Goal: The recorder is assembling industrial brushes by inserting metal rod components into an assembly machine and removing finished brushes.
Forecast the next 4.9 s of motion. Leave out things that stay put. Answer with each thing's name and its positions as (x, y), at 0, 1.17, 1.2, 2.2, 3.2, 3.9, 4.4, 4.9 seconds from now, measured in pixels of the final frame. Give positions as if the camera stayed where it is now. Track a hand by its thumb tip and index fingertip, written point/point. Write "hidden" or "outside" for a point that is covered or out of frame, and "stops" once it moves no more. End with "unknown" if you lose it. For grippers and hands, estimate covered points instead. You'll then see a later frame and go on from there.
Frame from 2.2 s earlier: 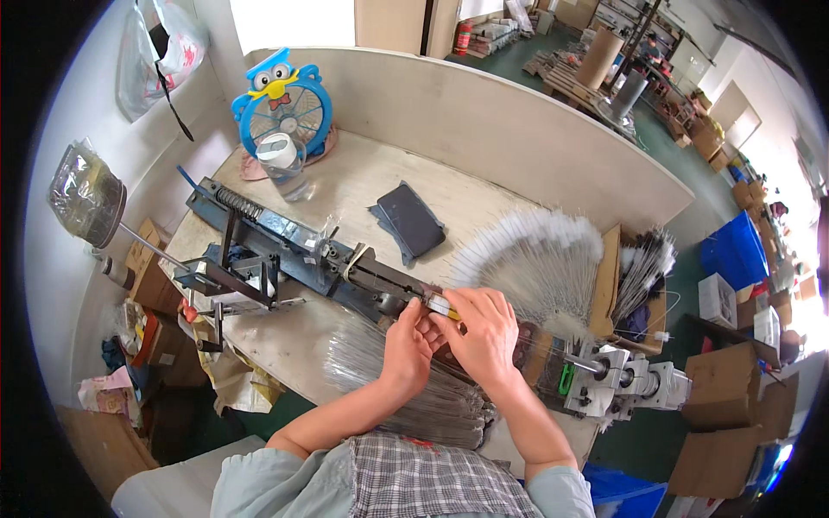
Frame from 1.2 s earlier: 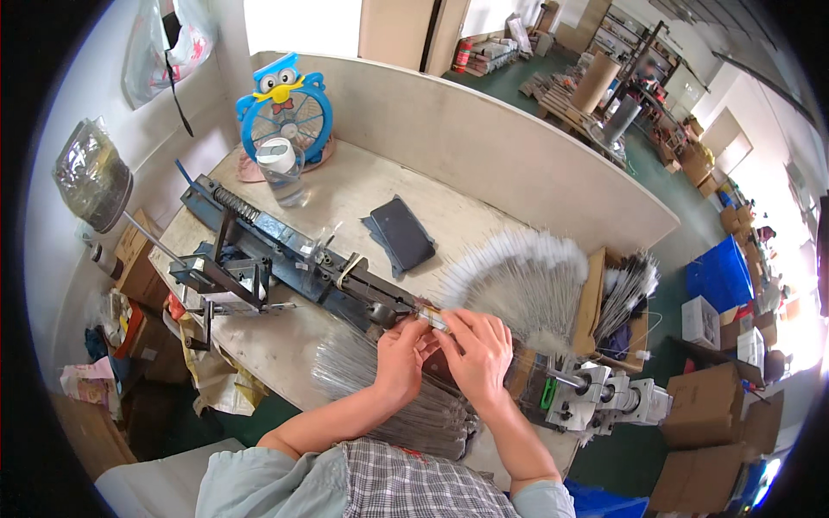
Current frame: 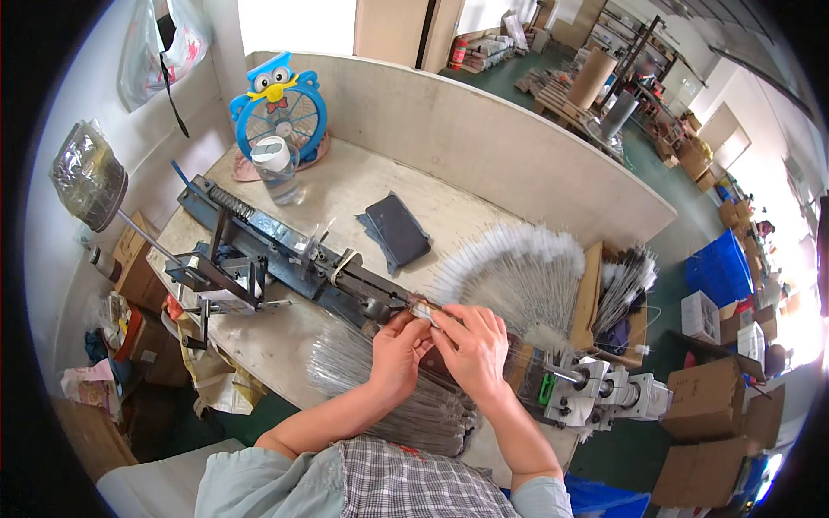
white-handled clamp lever: hidden (394, 346) (394, 346) (388, 336) (337, 313) (405, 347) (392, 341) (386, 340)
yellow bristle clip: (426, 308) (414, 321) (414, 321) (414, 321) (414, 321) (414, 321) (414, 321) (417, 336)
wire brush rod: hidden hidden hidden hidden (477, 339) (494, 349) (524, 359) (524, 359)
black metal crank handle: (198, 339) (182, 314) (181, 311) (199, 340) stops
left hand: (424, 323)/(424, 311) (178, 317)/(188, 322) (170, 315)/(180, 320) (381, 309)/(408, 338) (462, 307)/(465, 300) (403, 330)/(393, 348) (404, 334)/(405, 334) (275, 307)/(285, 314)
right hand: (437, 332)/(440, 314) (438, 388)/(439, 381) (436, 387)/(437, 381) (494, 402)/(490, 389) (488, 346)/(491, 342) (410, 310)/(414, 307) (437, 352)/(437, 343) (422, 343)/(428, 336)

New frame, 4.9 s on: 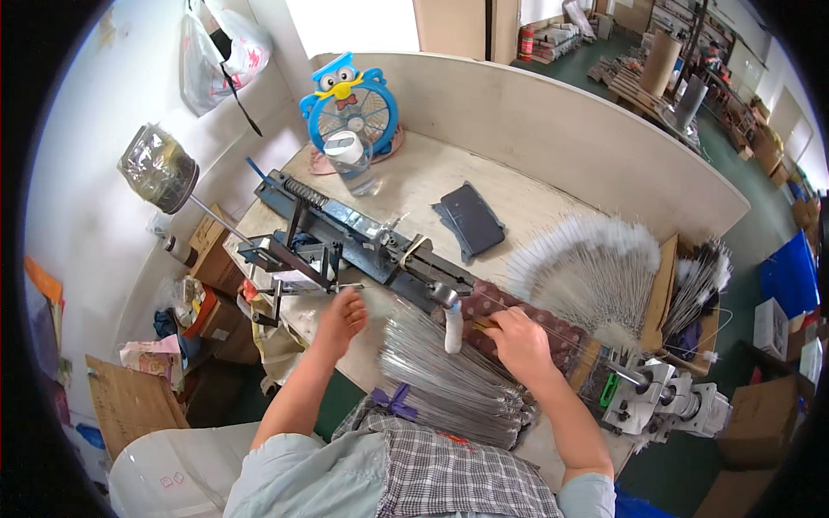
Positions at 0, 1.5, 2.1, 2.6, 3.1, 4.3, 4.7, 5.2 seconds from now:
yellow bristle clip: (484, 324) (492, 291) (492, 303) (490, 299) (492, 299) (492, 297) (494, 300) (490, 314)
white bristle tuft: hidden (498, 298) (477, 293) (498, 299) (485, 302) (484, 299) (487, 298) (508, 306)
left hand: (347, 290)/(357, 298) (481, 302)/(488, 309) (464, 292)/(488, 301) (488, 305)/(489, 301) (481, 306)/(486, 303) (486, 306)/(487, 304) (474, 298)/(487, 303) (466, 308)/(486, 310)
right hand: (488, 331)/(495, 325) (502, 299)/(505, 295) (486, 312)/(498, 291) (509, 319)/(511, 303) (501, 320)/(505, 301) (502, 319)/(505, 301) (511, 322)/(520, 305) (523, 329)/(528, 313)

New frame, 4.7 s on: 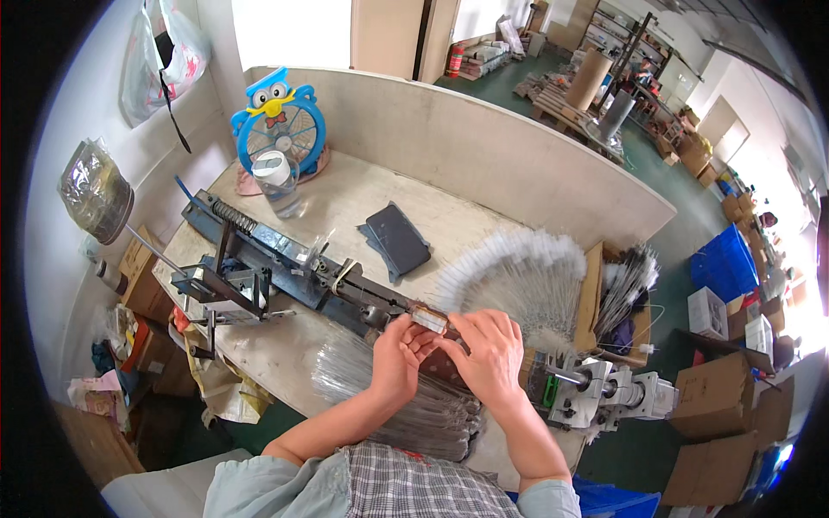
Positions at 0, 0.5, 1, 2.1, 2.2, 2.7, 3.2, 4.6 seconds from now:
white-handled clamp lever: hidden (347, 319) (347, 319) (347, 319) (347, 319) (347, 319) (412, 342) (397, 343)
yellow bristle clip: (429, 319) (427, 332) (415, 330) stops
wire brush rod: (534, 364) (534, 364) (534, 364) (534, 364) (534, 364) (491, 332) (465, 297) hidden
wire brush rod: hidden hidden hidden (492, 386) (560, 370) (526, 346) (521, 355) (460, 331)
white bristle tuft: (429, 320) (450, 326) (450, 326) (450, 326) (450, 326) hidden hidden hidden
black metal crank handle: (206, 350) (206, 350) (189, 324) (206, 349) stops
left hand: (410, 318)/(422, 321) (403, 328)/(422, 329) (179, 325)/(188, 331) (328, 318)/(362, 344) (356, 333)/(383, 358) (466, 328)/(466, 328) (414, 376)/(421, 370) (412, 354)/(405, 351)
right hand: (448, 339)/(456, 322) (461, 344)/(465, 329) (453, 401)/(455, 398) (534, 398)/(530, 391) (582, 375)/(579, 364) (534, 356)/(535, 351) (530, 364)/(531, 359) (437, 357)/(435, 346)

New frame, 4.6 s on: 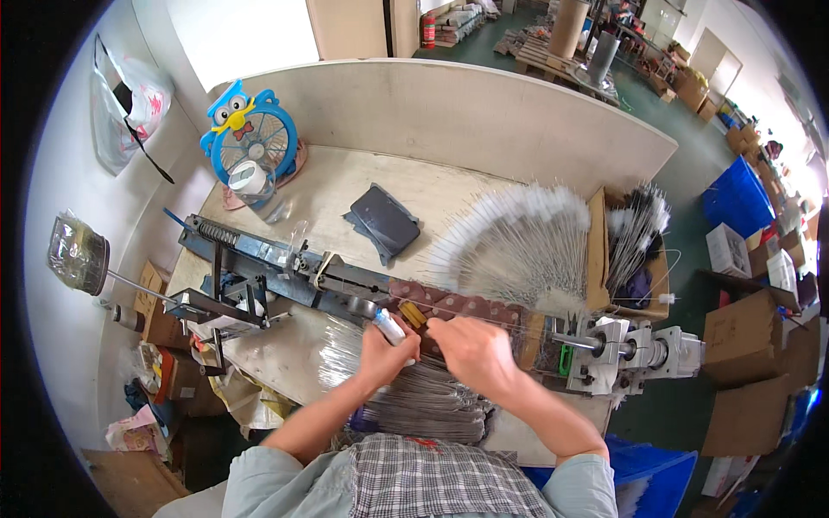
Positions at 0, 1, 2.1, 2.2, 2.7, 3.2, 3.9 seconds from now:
yellow bristle clip: (412, 313) (428, 334) (482, 311) (474, 311) (469, 314) (437, 303) (429, 300)
white bristle tuft: hidden hidden hidden (436, 323) (427, 296) stops
left hand: (416, 336)/(409, 334) (288, 320)/(292, 323) (369, 338)/(375, 343) (430, 331)/(439, 335) (426, 304)/(435, 308) (416, 304)/(430, 313) (400, 297)/(424, 301)
right hand: (439, 337)/(435, 326) (450, 339)/(440, 325) (498, 317)/(499, 303) (492, 315)/(492, 302) (480, 320)/(482, 307) (440, 301)/(443, 292) (430, 307)/(439, 283)

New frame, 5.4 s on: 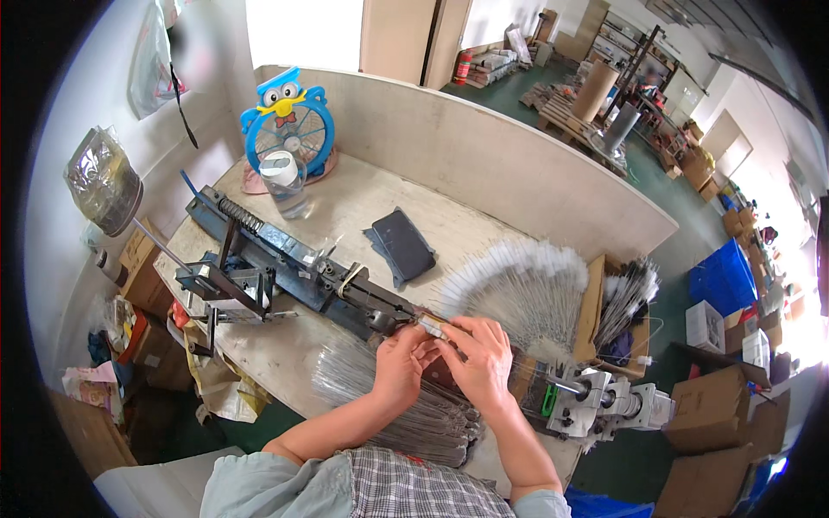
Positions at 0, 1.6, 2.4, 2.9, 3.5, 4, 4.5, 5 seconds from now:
white-handled clamp lever: (410, 351) (410, 351) (410, 351) (410, 351) (410, 351) (413, 359) (356, 326) (356, 326)
wire brush rod: (528, 372) (528, 372) (528, 372) (528, 372) (528, 372) (528, 372) (528, 372) (504, 351)
wire brush rod: hidden hidden hidden hidden hidden hidden (574, 372) (540, 356)
white bristle tuft: (431, 328) (432, 328) (449, 333) stops
left hand: (421, 328)/(428, 327) (427, 333)/(428, 324) (379, 318)/(421, 327) (334, 332)/(342, 329) (203, 333)/(218, 336) (418, 356)/(411, 352) (379, 348)/(398, 374) (477, 357)/(488, 347)
right hand: (444, 342)/(445, 327) (445, 343)/(444, 328) (460, 356)/(461, 347) (460, 393)/(461, 385) (470, 411)/(466, 407) (484, 419)/(481, 411) (590, 387)/(589, 374) (554, 357)/(556, 346)

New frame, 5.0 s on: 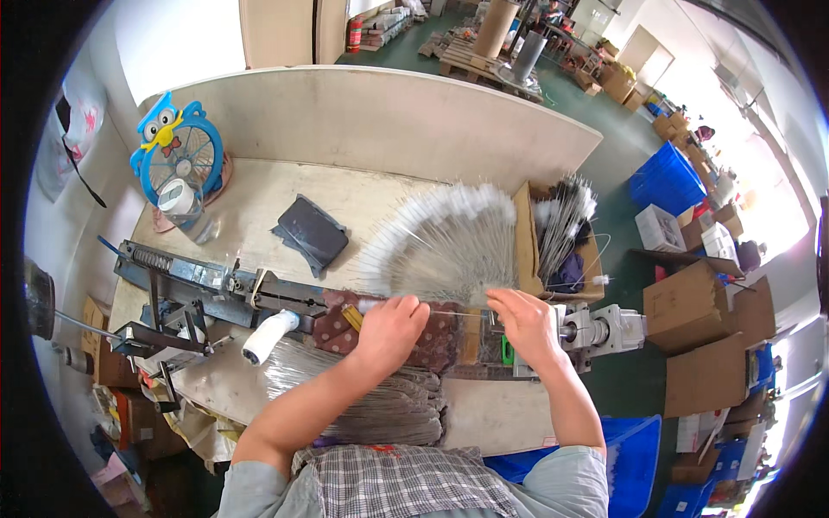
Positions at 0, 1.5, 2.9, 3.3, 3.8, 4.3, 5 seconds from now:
white-handled clamp lever: (269, 337) (277, 338) (327, 344) (327, 344) (327, 344) hidden hidden
yellow bristle clip: (352, 316) hidden (357, 339) (393, 306) (409, 331) (361, 309) (350, 308)
wire brush rod: (482, 306) (432, 322) (379, 310) stops
white bristle tuft: hidden hidden hidden (337, 343) (392, 310) (350, 307) (350, 308)
left hand: (416, 325)/(423, 312) (267, 324)/(305, 338) (212, 349)/(222, 352) (331, 352)/(340, 353) (386, 321)/(393, 318) (347, 315)/(358, 320) (345, 315)/(354, 314)
right hand: (494, 304)/(494, 293) (335, 314)/(341, 308) (374, 341)/(366, 329) (414, 310)/(412, 299) (422, 330)/(417, 315) (367, 308)/(367, 301) (364, 320)/(359, 302)

